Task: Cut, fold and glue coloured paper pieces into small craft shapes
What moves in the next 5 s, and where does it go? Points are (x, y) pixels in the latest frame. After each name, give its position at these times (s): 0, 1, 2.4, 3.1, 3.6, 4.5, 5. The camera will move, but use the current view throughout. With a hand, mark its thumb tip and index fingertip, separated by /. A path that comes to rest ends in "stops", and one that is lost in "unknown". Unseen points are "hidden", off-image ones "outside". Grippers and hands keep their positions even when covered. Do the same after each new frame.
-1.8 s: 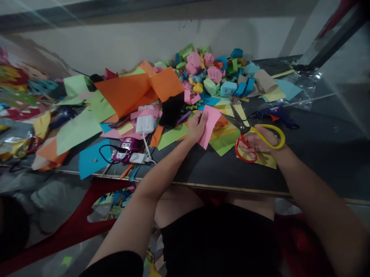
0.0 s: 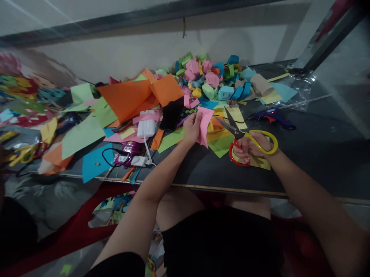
red and yellow handled scissors: (243, 138) (242, 138) (242, 140) (239, 142) (239, 144) (236, 142) (236, 142)
pink paper sheet: (204, 125) (208, 130) (203, 136) (203, 138) (199, 138) (204, 141) (202, 139)
left hand: (202, 110)/(201, 121) (213, 118)/(210, 122) (213, 126)/(204, 129) (215, 130)/(200, 134) (210, 129)/(198, 132) (215, 134)/(208, 137) (212, 134)/(207, 136)
right hand: (248, 132)/(252, 150) (250, 125)/(240, 151) (250, 122)/(240, 151) (252, 123)/(237, 153) (251, 123)/(238, 154) (243, 123)/(233, 153) (248, 120)/(234, 149)

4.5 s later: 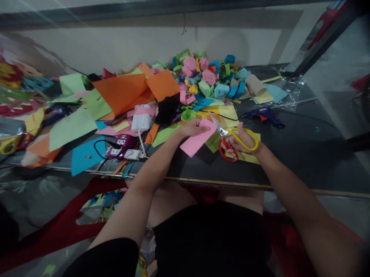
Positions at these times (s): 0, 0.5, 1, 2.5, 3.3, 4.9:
red and yellow handled scissors: (228, 136) (228, 136) (233, 133) (288, 147) stops
pink paper sheet: (198, 136) (196, 135) (197, 135) (209, 97) (216, 125) (179, 143)
left hand: (210, 130)/(202, 132) (207, 130)/(202, 132) (208, 129)/(203, 130) (209, 100)/(215, 96) (209, 127)/(217, 131) (182, 141)/(179, 132)
right hand: (236, 119)/(226, 148) (240, 117)/(227, 145) (246, 117)/(230, 142) (285, 151)/(292, 146) (229, 134)/(231, 136) (228, 146)/(222, 142)

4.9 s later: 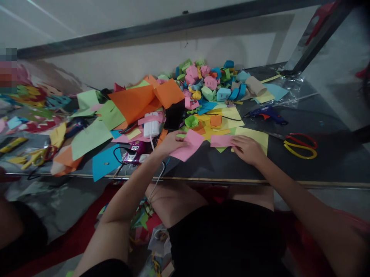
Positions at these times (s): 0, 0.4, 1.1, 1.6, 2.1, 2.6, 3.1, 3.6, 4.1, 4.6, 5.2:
pink paper sheet: (188, 145) (196, 150) (186, 142) stops
narrow pink paper strip: (222, 141) (222, 140) (221, 142) (229, 136) (225, 136) (224, 136) (225, 135) (225, 136) (223, 136) (226, 135) (225, 138)
left hand: (190, 144)/(186, 135) (193, 154)/(200, 146) (195, 143)/(195, 140) (222, 142)/(226, 143) (212, 136)/(208, 140) (210, 136)/(207, 137) (220, 151)/(216, 140) (222, 157)/(216, 140) (213, 139)/(215, 132) (217, 140)/(217, 139) (212, 139)/(212, 143)
right hand: (234, 145)/(227, 142) (234, 146)/(228, 142) (234, 146)/(227, 144) (236, 141)/(233, 142) (236, 132)/(239, 136) (235, 133)/(241, 136) (238, 130)/(235, 129) (236, 145)/(230, 139) (230, 140)/(227, 132) (236, 137)/(230, 140) (236, 140)/(237, 144)

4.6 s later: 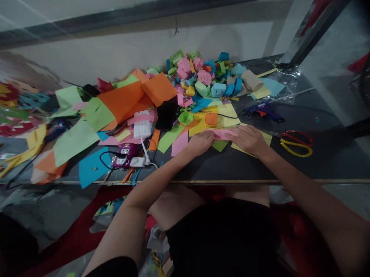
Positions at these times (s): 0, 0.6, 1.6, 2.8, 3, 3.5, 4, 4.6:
narrow pink paper strip: (222, 134) (221, 137) (221, 138) (217, 132) (220, 140) (214, 153) (223, 136) (226, 136)
left hand: (213, 139)/(213, 138) (208, 138)/(208, 142) (208, 140)/(202, 142) (214, 151)/(209, 139) (209, 147)/(209, 144) (218, 138)/(222, 139) (217, 140)/(220, 139) (217, 137)/(216, 134)
right hand: (232, 136)/(226, 138) (232, 139)/(233, 143) (234, 139)/(238, 140) (239, 142)/(236, 133) (240, 140)/(236, 131) (225, 148)/(220, 150) (230, 139)/(226, 141) (233, 133)/(235, 138)

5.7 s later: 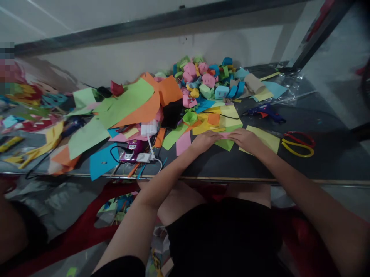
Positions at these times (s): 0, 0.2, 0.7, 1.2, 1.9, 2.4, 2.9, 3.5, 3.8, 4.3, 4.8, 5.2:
narrow pink paper strip: (224, 135) (224, 133) (221, 134) (224, 133) (227, 132) (219, 123) (218, 126) (217, 128) (213, 124) (212, 124) (211, 125) (214, 116)
left hand: (217, 140)/(222, 138) (216, 135)/(217, 136) (213, 131)/(207, 137) (210, 140)/(218, 135) (223, 134)/(221, 135) (215, 121)/(216, 117) (221, 123)/(217, 125) (221, 127)/(217, 128) (218, 121)/(213, 125) (210, 114)/(207, 123) (197, 108)/(200, 112) (221, 126)/(219, 125)
right hand: (231, 138)/(226, 139) (231, 134)/(229, 135) (231, 130)/(233, 133) (231, 129)/(228, 131) (230, 134)/(224, 128) (222, 123)/(220, 129) (220, 124)/(215, 133) (215, 131)/(214, 137) (214, 134)/(216, 136) (215, 135)/(214, 137) (215, 136)/(214, 136) (218, 129)/(216, 134)

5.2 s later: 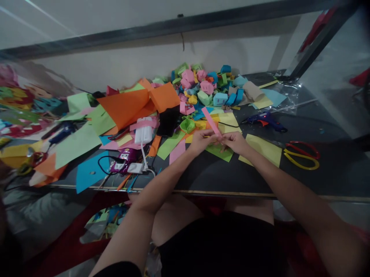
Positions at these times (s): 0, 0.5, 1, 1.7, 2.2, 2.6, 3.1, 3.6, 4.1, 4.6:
narrow pink paper strip: (212, 125) (210, 125) (207, 128) (207, 133) (211, 126) (213, 131) (219, 140) (216, 138) stops
left hand: (220, 135)/(218, 134) (222, 134)/(218, 140) (216, 130)/(211, 136) (197, 115)/(196, 122) (220, 135)/(213, 137) (217, 132)/(216, 133) (210, 134)/(217, 131) (212, 132)/(214, 125) (214, 129)/(214, 134) (216, 130)/(216, 132)

